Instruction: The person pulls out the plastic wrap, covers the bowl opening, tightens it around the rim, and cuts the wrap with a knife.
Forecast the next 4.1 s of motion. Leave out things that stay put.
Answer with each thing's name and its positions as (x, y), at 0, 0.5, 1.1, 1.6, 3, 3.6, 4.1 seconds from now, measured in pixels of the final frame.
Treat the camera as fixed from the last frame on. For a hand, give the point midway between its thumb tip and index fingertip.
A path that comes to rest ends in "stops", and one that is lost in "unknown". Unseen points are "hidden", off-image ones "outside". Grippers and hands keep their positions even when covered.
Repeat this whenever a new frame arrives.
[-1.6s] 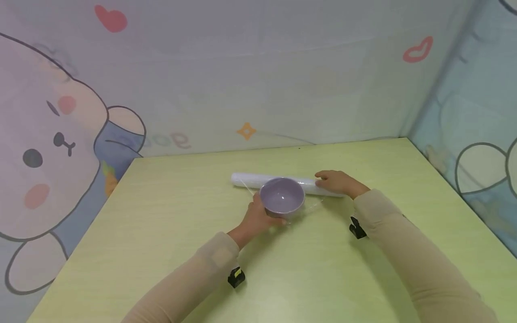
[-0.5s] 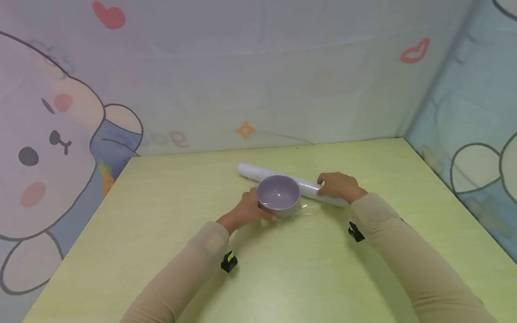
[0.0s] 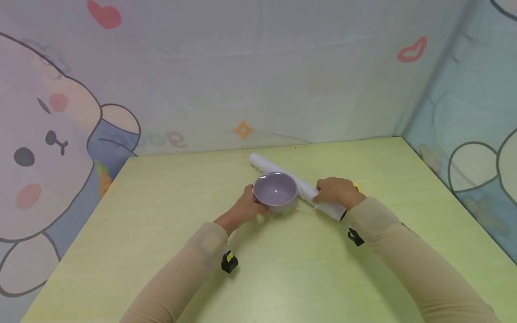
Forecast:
white roll of plastic wrap: (300, 186) (300, 188) (301, 188) (301, 188) (303, 189) (309, 192) (311, 193)
right hand: (311, 194) (311, 200) (310, 199) (310, 199) (300, 185) (305, 188) (306, 189)

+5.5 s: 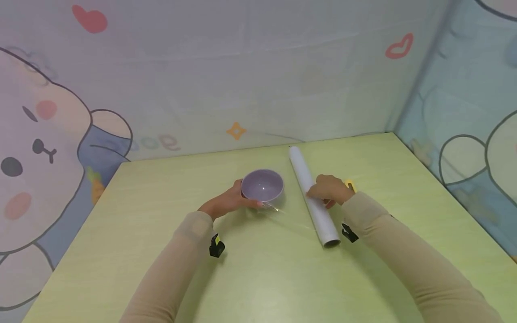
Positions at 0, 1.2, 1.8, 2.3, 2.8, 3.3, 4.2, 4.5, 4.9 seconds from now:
yellow utility knife: (351, 186) (351, 186) (351, 186) (355, 202) (349, 201) (348, 180) (336, 164) (335, 167) (339, 168)
right hand: (308, 191) (307, 196) (311, 195) (349, 201) (352, 215) (342, 194) (331, 182) (331, 186) (335, 185)

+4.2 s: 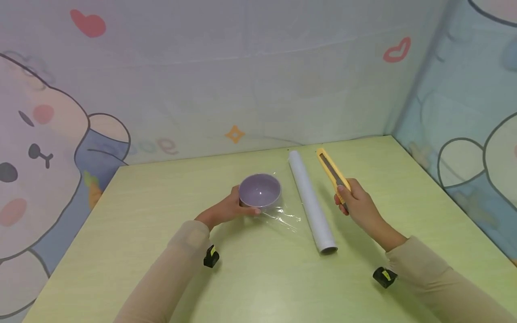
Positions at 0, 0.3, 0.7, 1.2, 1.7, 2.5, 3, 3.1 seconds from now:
yellow utility knife: (336, 177) (335, 180) (339, 181) (340, 182) (343, 179) stops

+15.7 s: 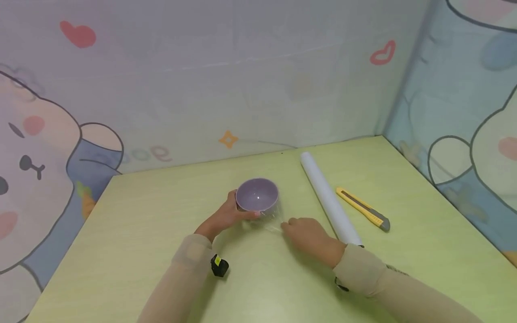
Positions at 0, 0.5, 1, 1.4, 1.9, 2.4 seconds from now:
right hand: (289, 226) (287, 213) (282, 197) (279, 196) (278, 189) unknown

